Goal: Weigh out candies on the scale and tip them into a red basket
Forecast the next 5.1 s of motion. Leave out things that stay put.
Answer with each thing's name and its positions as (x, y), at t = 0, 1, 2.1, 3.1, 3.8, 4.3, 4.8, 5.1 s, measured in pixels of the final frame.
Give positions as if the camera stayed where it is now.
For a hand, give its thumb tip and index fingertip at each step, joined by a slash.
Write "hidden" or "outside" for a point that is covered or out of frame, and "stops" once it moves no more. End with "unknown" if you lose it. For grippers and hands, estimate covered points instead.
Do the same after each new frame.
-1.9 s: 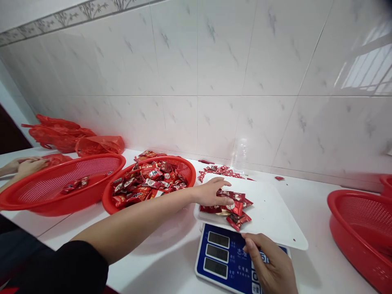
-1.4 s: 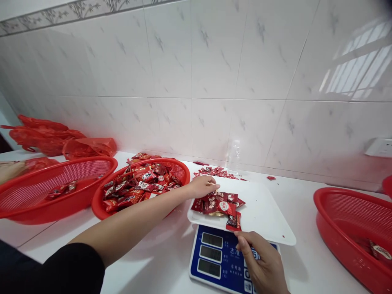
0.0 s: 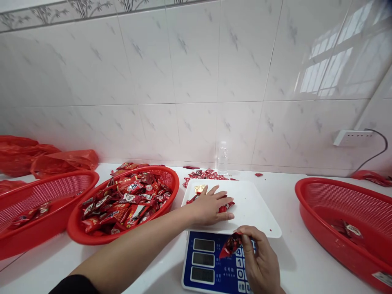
dark red wrapped candy: (231, 244) (228, 243) (207, 261) (208, 265) (210, 268) (209, 267) (209, 267) (210, 270)
bunch of gold and red candies: (211, 198) (211, 198) (211, 198) (212, 206) (204, 205) (213, 208) (227, 197) (229, 206)
left hand: (234, 219)/(234, 203) (214, 203)/(215, 193) (206, 281)/(222, 266) (209, 285)/(227, 271) (209, 291)/(229, 275) stops
right hand: (245, 236)/(239, 232) (241, 235)/(236, 231) (193, 231)/(189, 200) (206, 200)/(209, 190) (193, 215)/(191, 194) (209, 202)/(202, 201) (225, 190)/(218, 192) (230, 200)/(222, 201)

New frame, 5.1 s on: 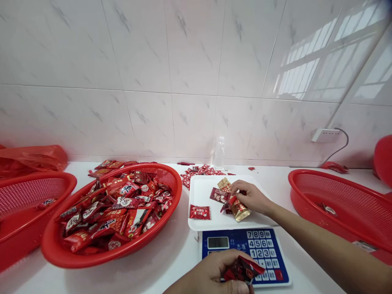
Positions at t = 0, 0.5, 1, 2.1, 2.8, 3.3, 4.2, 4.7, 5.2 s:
bunch of gold and red candies: (232, 200) (229, 197) (236, 191) (225, 174) (235, 197) (221, 187) (198, 198) (211, 172) (266, 156)
small red and black candy: (226, 207) (218, 216) stops
left hand: (252, 292)/(259, 272) (252, 291)/(259, 270) outside/(260, 273) outside/(260, 271) (255, 293)/(260, 274) outside/(261, 273) outside/(261, 275) outside/(260, 274) (256, 293)/(261, 273)
right hand: (239, 195)/(231, 196) (227, 214)/(223, 192) (231, 204)/(232, 199) (221, 186)/(222, 185) (234, 214)/(235, 207) (216, 202)/(220, 197) (206, 220)/(200, 213) (210, 192)/(209, 184) (260, 175)/(260, 168)

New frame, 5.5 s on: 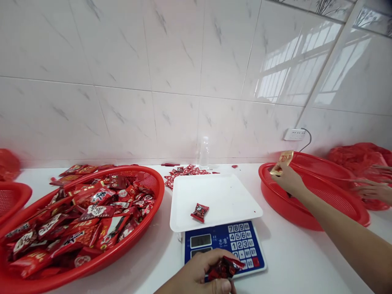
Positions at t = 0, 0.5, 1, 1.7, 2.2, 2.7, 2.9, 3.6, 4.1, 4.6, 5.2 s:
dark red wrapped candy: (226, 267) (228, 270) (225, 267) (202, 231) (205, 230) (197, 210) stops
bunch of gold and red candies: (256, 166) (287, 191) stops
small red and black candy: (200, 212) (200, 212) (221, 207) hidden hidden hidden hidden hidden hidden hidden hidden
handful of red candy packets: hidden hidden hidden hidden hidden hidden hidden hidden hidden (142, 202) (136, 185)
left hand: (233, 289)/(239, 267) (236, 292)/(240, 270) (233, 288)/(238, 265) (207, 241)/(209, 228) (204, 237)/(200, 223) (174, 220)/(176, 201) (154, 210)/(159, 196) (154, 205)/(153, 201) (140, 198)/(140, 194) (144, 200)/(144, 196) (139, 182)/(137, 179)

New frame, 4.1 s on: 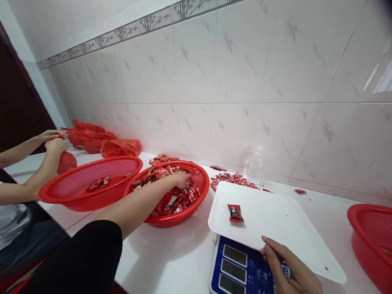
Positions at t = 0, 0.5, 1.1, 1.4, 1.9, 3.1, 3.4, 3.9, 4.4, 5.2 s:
handful of red candy packets: hidden (192, 186) (190, 172) (201, 168) (237, 210) (238, 215) stops
left hand: (192, 184)/(192, 180) (194, 186)/(194, 183) (192, 171)/(192, 168) (202, 167)/(201, 163) (235, 204)/(234, 194) (228, 191)/(231, 185) (239, 198)/(239, 195) (257, 222)/(257, 212) (206, 180)/(206, 179) (201, 191)/(200, 191)

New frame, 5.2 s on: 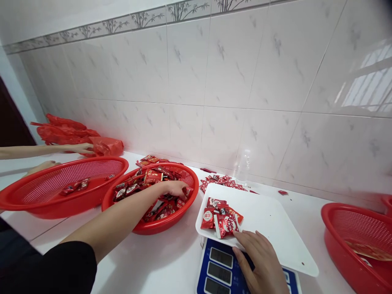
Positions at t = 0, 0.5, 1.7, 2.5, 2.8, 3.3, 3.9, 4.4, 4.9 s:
red candy packet with white lettering: hidden (183, 185) (230, 211) (257, 223) (258, 222) (236, 239) (203, 219) (193, 208) (195, 205)
left hand: (190, 194)/(189, 194) (188, 178)/(187, 179) (229, 195)/(227, 201) (227, 196)/(225, 198) (236, 214)/(233, 197) (231, 247)/(235, 216) (204, 229)/(198, 206) (196, 212)/(186, 193) (197, 210)/(189, 191)
right hand: (236, 250)/(233, 237) (236, 250)/(233, 238) (243, 245)/(242, 230) (267, 239)/(268, 232) (268, 240)/(269, 230) (252, 261)/(251, 253) (236, 253)/(233, 241) (230, 210)/(232, 209) (228, 197)/(227, 194)

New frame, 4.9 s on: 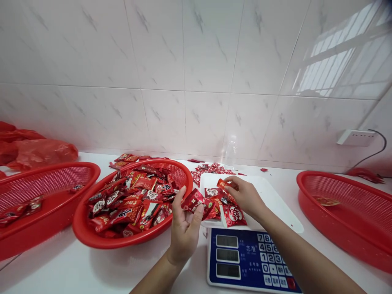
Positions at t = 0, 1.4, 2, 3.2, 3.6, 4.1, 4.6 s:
handful of red candy packets: (224, 207) (213, 199) (215, 200) (216, 214) (218, 211) (235, 192) (246, 190)
red candy packet with white lettering: (195, 203) (192, 205) (195, 204) (198, 204) (199, 205) (201, 206) (207, 210)
left hand: (200, 207)/(186, 188) (185, 198)/(191, 199) (190, 198)/(194, 198) (194, 200)/(199, 202) (196, 201)/(200, 202) (198, 202)/(203, 204) (215, 219)/(219, 215)
right hand: (226, 186)/(223, 183) (206, 219)/(204, 194) (211, 195)/(213, 191) (213, 214)/(215, 210) (214, 212)/(223, 210) (229, 179)/(230, 185) (250, 169)/(248, 179)

